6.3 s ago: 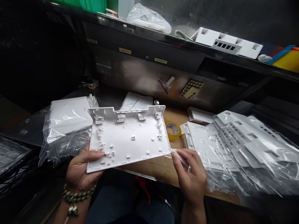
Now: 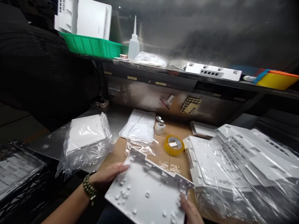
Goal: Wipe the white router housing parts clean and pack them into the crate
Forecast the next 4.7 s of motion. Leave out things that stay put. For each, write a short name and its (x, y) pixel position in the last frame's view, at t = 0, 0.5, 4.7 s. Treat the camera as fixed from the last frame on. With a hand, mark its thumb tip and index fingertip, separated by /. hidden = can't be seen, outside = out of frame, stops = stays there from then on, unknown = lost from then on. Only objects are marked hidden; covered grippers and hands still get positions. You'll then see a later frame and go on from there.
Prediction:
white router housing panel: (149, 190) (200, 178) (136, 155)
red air blow gun: (146, 207) (151, 210) (151, 210)
clear plastic bag: (141, 146) (144, 144) (143, 156)
left hand: (129, 171)/(131, 166) (143, 151)/(144, 146) (120, 166)/(117, 150)

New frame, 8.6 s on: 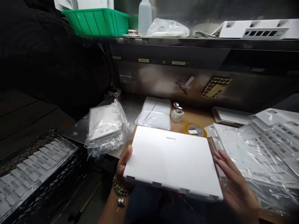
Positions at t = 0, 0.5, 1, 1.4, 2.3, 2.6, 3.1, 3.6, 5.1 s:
white router housing panel: (172, 162) (167, 159) (164, 159) (164, 158) (173, 161) (179, 163) (176, 159) (146, 146) (164, 147)
small white wiping sponge: (193, 132) (193, 132) (193, 132) (193, 132) (193, 132) (193, 132) (193, 132) (193, 132) (150, 173)
left hand: (126, 144)/(150, 146) (115, 149)/(143, 140) (116, 146)/(139, 134) (117, 146)/(138, 136) (150, 159)/(150, 157) (156, 163)/(158, 161) (131, 139)/(142, 134) (130, 148)/(137, 138) (157, 150)/(155, 123)
right hand: (214, 181)/(216, 164) (217, 190)/(208, 173) (219, 188)/(206, 171) (219, 187)/(207, 171) (211, 178)/(212, 161) (208, 176)/(207, 168) (215, 187)/(215, 184) (197, 130)/(194, 130) (156, 175)/(150, 170)

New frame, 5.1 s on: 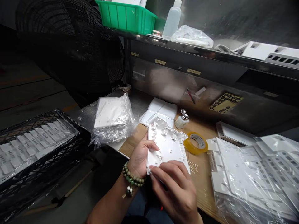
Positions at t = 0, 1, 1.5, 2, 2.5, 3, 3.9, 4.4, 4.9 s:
white router housing panel: (167, 148) (157, 141) (154, 143) (153, 144) (152, 160) (154, 168) (170, 157) (178, 162) (169, 149)
small white wiping sponge: (150, 170) (215, 174) (195, 173) (191, 171) (226, 160) (235, 163) (213, 149) (198, 142) (215, 143)
left hand: (161, 149)/(162, 124) (135, 142)/(147, 125) (129, 146)/(143, 123) (131, 148)/(146, 124) (125, 163)/(136, 132) (126, 167)/(139, 139) (160, 168)/(156, 132) (180, 176)/(180, 133) (147, 153)/(149, 123)
right hand: (157, 173)/(153, 167) (208, 172)/(212, 168) (194, 174)/(193, 168) (193, 175)/(191, 168) (219, 157)/(223, 153) (229, 163)/(232, 159) (207, 151)/(211, 147) (197, 144)/(200, 139) (211, 140)/(218, 141)

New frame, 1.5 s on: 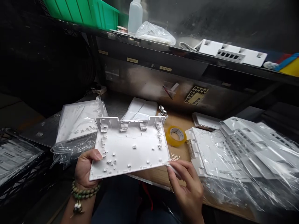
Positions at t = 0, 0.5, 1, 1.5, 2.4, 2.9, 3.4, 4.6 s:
white router housing panel: (131, 147) (129, 149) (132, 166) (136, 173) (148, 158) (153, 162) (144, 151) outside
small white wiping sponge: (173, 168) (170, 166) (196, 149) (202, 152) (181, 144) (165, 140) (190, 134) hidden
red air blow gun: (147, 192) (147, 192) (147, 192) (147, 192) (147, 192) (147, 192) (147, 192) (130, 195)
left hand: (100, 157)/(117, 128) (102, 160)/(120, 128) (99, 178)/(112, 139) (101, 182)/(117, 146) (136, 174)/(133, 135) (155, 177)/(154, 133) (119, 161)/(123, 127) outside
right hand: (173, 169)/(171, 163) (172, 169)/(170, 163) (190, 148)/(192, 144) (197, 152)/(199, 148) (177, 146)/(180, 141) (165, 141)/(167, 136) (187, 131)/(193, 131) (130, 201)/(125, 216)

